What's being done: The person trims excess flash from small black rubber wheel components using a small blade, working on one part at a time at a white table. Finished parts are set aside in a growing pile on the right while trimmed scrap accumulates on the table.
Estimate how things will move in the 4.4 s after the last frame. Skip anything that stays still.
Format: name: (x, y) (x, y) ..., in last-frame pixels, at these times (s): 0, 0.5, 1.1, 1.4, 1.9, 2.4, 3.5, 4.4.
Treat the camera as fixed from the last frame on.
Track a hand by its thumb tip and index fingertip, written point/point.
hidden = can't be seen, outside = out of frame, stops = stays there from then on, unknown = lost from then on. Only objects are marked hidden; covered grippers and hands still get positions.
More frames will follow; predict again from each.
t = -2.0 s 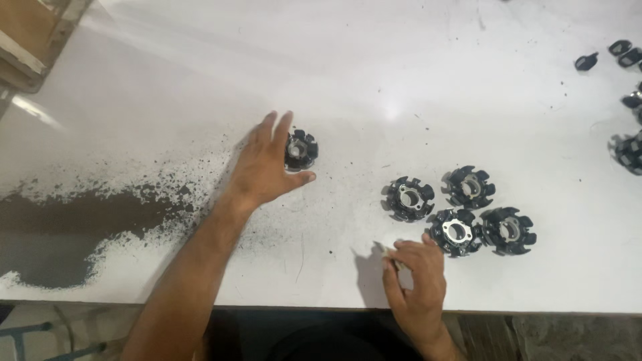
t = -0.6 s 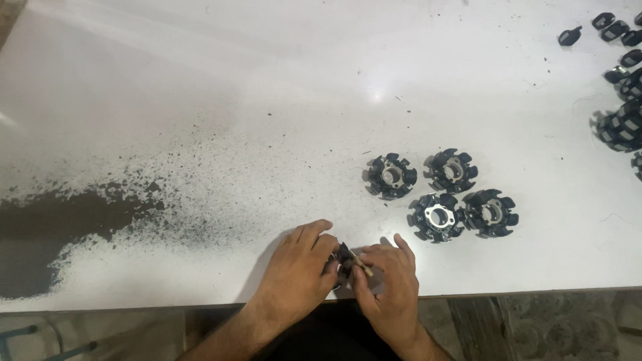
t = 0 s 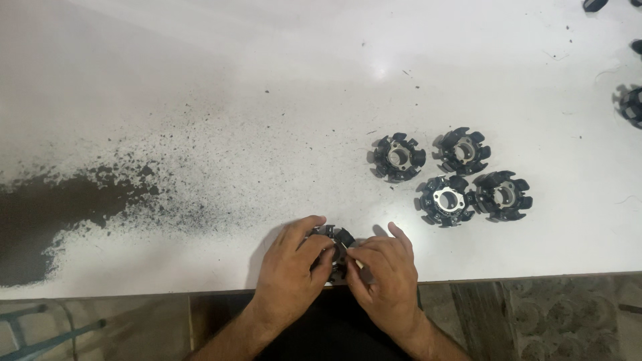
left hand: (333, 254)/(329, 242) (326, 252)/(319, 252) (333, 250)/(330, 244) (332, 246)/(325, 243) (328, 244)/(323, 242) (318, 242)/(311, 234) (323, 242)/(321, 231) (318, 251)/(317, 240)

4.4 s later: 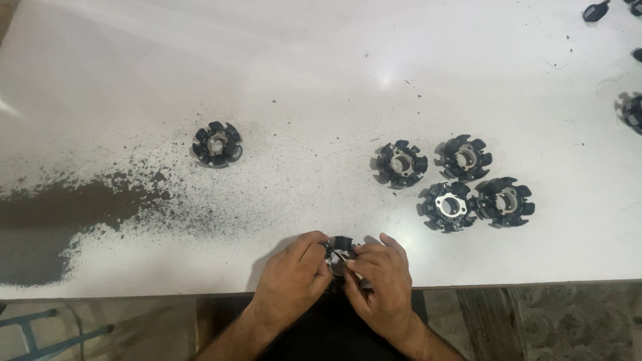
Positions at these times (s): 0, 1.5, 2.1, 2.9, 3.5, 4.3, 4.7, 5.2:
small blade with cream handle: (349, 265) (372, 252) (368, 253) (355, 262) (358, 265) (374, 258) (365, 250) (362, 249)
black notched wheel with metal hub: (335, 263) (399, 216) stops
black notched wheel with metal hub: (217, 144) (336, 254) stops
left hand: (323, 260)/(323, 249) (351, 282)/(330, 248) (339, 267)/(335, 250) (334, 259)/(332, 249) (337, 258)/(330, 255) (330, 254)/(322, 245) stops
right hand: (343, 270)/(350, 261) (366, 255)/(370, 245) (364, 257)/(368, 248) (352, 267)/(356, 258) (352, 267)/(357, 258) (367, 258)/(372, 251) (359, 255)/(363, 245) (355, 255)/(360, 244)

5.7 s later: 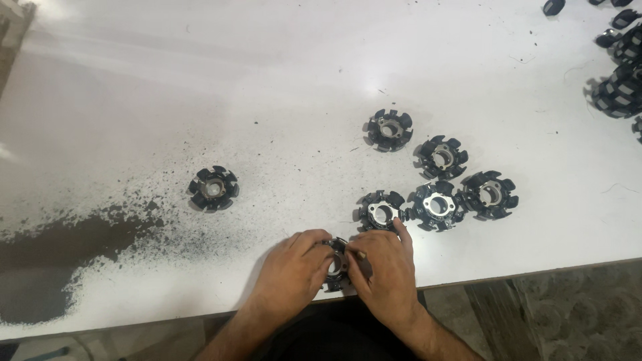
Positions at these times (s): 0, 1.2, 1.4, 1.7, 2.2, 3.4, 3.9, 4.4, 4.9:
small blade with cream handle: (355, 252) (344, 265) (341, 262) (382, 225) (379, 238) (358, 266) (351, 271) stops
black notched wheel with metal hub: (332, 264) (329, 269) (330, 269) (363, 229) (396, 188) stops
black notched wheel with metal hub: (213, 188) (213, 188) (213, 188) (213, 188) (279, 224) (328, 256) (326, 261) stops
left hand: (326, 264)/(326, 253) (320, 267)/(317, 260) (324, 272)/(321, 264) (270, 222)/(244, 196) (296, 254)/(273, 183) (332, 264)/(330, 244) (326, 265)/(322, 252) (332, 263)/(326, 259) (327, 263)/(323, 254)
right hand: (350, 258)/(352, 245) (342, 271)/(345, 261) (342, 268)/(342, 260) (376, 226)/(379, 218) (381, 244)/(385, 236) (353, 265)/(357, 256) (344, 273)/(347, 262) stops

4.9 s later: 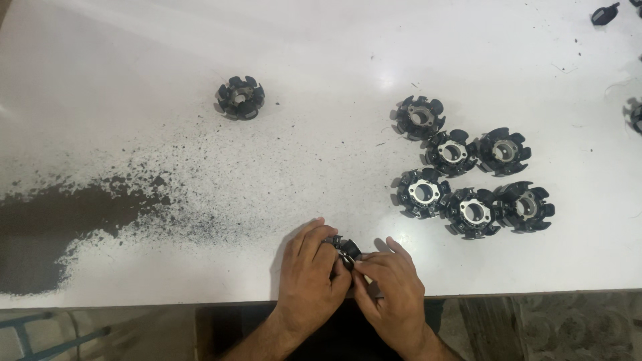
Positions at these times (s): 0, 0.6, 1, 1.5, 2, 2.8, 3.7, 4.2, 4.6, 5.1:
small blade with cream handle: (362, 272) (373, 264) (365, 257) (367, 255) (356, 263) (412, 223) (359, 233) (382, 255) (372, 266) (382, 280)
black notched wheel with metal hub: (338, 261) (339, 262) (338, 261) (339, 264) (340, 267) (386, 228) (376, 185) stops
black notched wheel with metal hub: (240, 97) (240, 97) (240, 97) (240, 97) (240, 97) (240, 97) (283, 146) (345, 272) (340, 275) (346, 273)
left hand: (339, 261)/(335, 251) (336, 263)/(326, 249) (336, 257)/(332, 241) (334, 266)/(337, 254) (331, 259)/(329, 250) (320, 249)/(313, 219) (298, 167)/(293, 115) (373, 299)/(338, 234) (338, 286)/(328, 281) (351, 283)/(349, 260)
right hand: (354, 274)/(360, 264) (366, 261)/(372, 253) (362, 260)/(366, 252) (360, 258)/(364, 247) (354, 273)/(358, 263) (403, 228)/(412, 221) (362, 239)/(363, 228) (390, 266)/(388, 258) (365, 274)/(369, 267) (373, 282)/(388, 268)

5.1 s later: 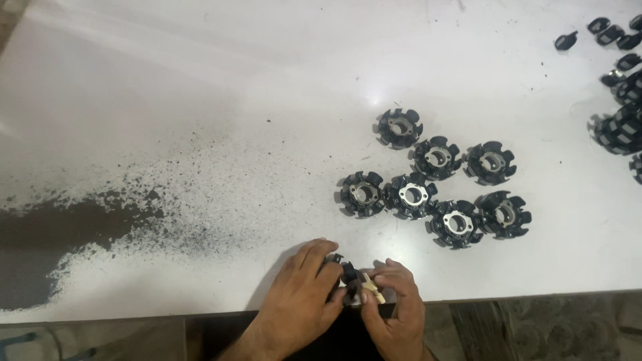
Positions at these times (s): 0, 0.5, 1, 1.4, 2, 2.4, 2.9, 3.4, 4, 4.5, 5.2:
small blade with cream handle: (371, 288) (357, 301) (356, 300) (359, 301) (366, 290) (363, 285) (360, 282) (348, 290) (354, 288) (348, 293) (397, 272)
black notched wheel with metal hub: (336, 281) (333, 283) (334, 283) (334, 284) (334, 284) (331, 285) (331, 286) (333, 289) (333, 291) (333, 290) (363, 261)
left hand: (341, 291)/(338, 268) (334, 291)/(331, 277) (339, 288)/(334, 281) (333, 286)/(331, 284) (332, 287)/(327, 271) (326, 280)/(324, 264) (323, 287)/(326, 275) (323, 281)/(322, 271) (321, 286)/(319, 276) (321, 287)/(317, 278) (363, 302)/(354, 242)
right hand: (362, 290)/(376, 275) (349, 300)/(355, 289) (350, 297)/(354, 286) (350, 298)/(355, 288) (360, 292)/(367, 283) (354, 285)/(360, 274) (350, 282)/(355, 271) (341, 296)/(347, 286) (346, 289)/(350, 281) (341, 296)/(346, 288) (394, 273)/(401, 262)

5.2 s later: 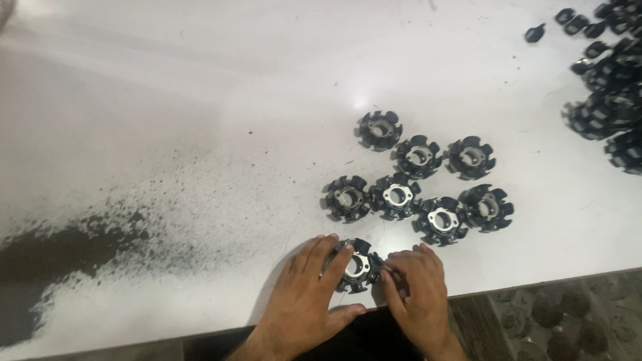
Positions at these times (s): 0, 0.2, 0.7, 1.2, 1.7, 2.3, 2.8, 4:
small blade with cream handle: (389, 273) (391, 259) (391, 259) (391, 259) (396, 258) (401, 258) (451, 164) (440, 96)
black notched wheel with metal hub: (417, 156) (417, 156) (417, 156) (417, 156) (417, 156) (417, 156) (417, 156) (438, 115)
black notched wheel with metal hub: (379, 130) (379, 130) (379, 130) (379, 130) (379, 130) (379, 130) (379, 130) (430, 110)
black notched wheel with metal hub: (470, 157) (470, 157) (470, 157) (470, 157) (494, 210) (547, 197) stops
black notched wheel with metal hub: (441, 221) (441, 221) (478, 218) (502, 188) (535, 125) (556, 111) stops
black notched wheel with metal hub: (485, 208) (485, 208) (487, 210) (514, 180) (555, 116) (575, 103) stops
black notched wheel with metal hub: (395, 197) (395, 197) (395, 197) (399, 196) (501, 204) (553, 190) stops
black notched wheel with metal hub: (347, 198) (347, 198) (349, 189) (394, 183) (503, 199) (556, 185) stops
black notched wheel with metal hub: (353, 265) (353, 259) (345, 202) (391, 178) (503, 195) (562, 180) stops
left hand: (356, 307)/(343, 247) (356, 290)/(350, 233) (365, 221)/(341, 158) (408, 222)/(406, 160) (510, 235)/(518, 162) (376, 218)/(374, 189) (311, 312)/(319, 284) (299, 273)/(296, 262)
right hand: (386, 274)/(391, 263) (420, 257)/(435, 243) (447, 232)/(473, 219) (468, 191)/(496, 175) (542, 126)/(585, 107) (403, 264)/(412, 255) (440, 164)/(450, 157) (427, 89)/(446, 81)

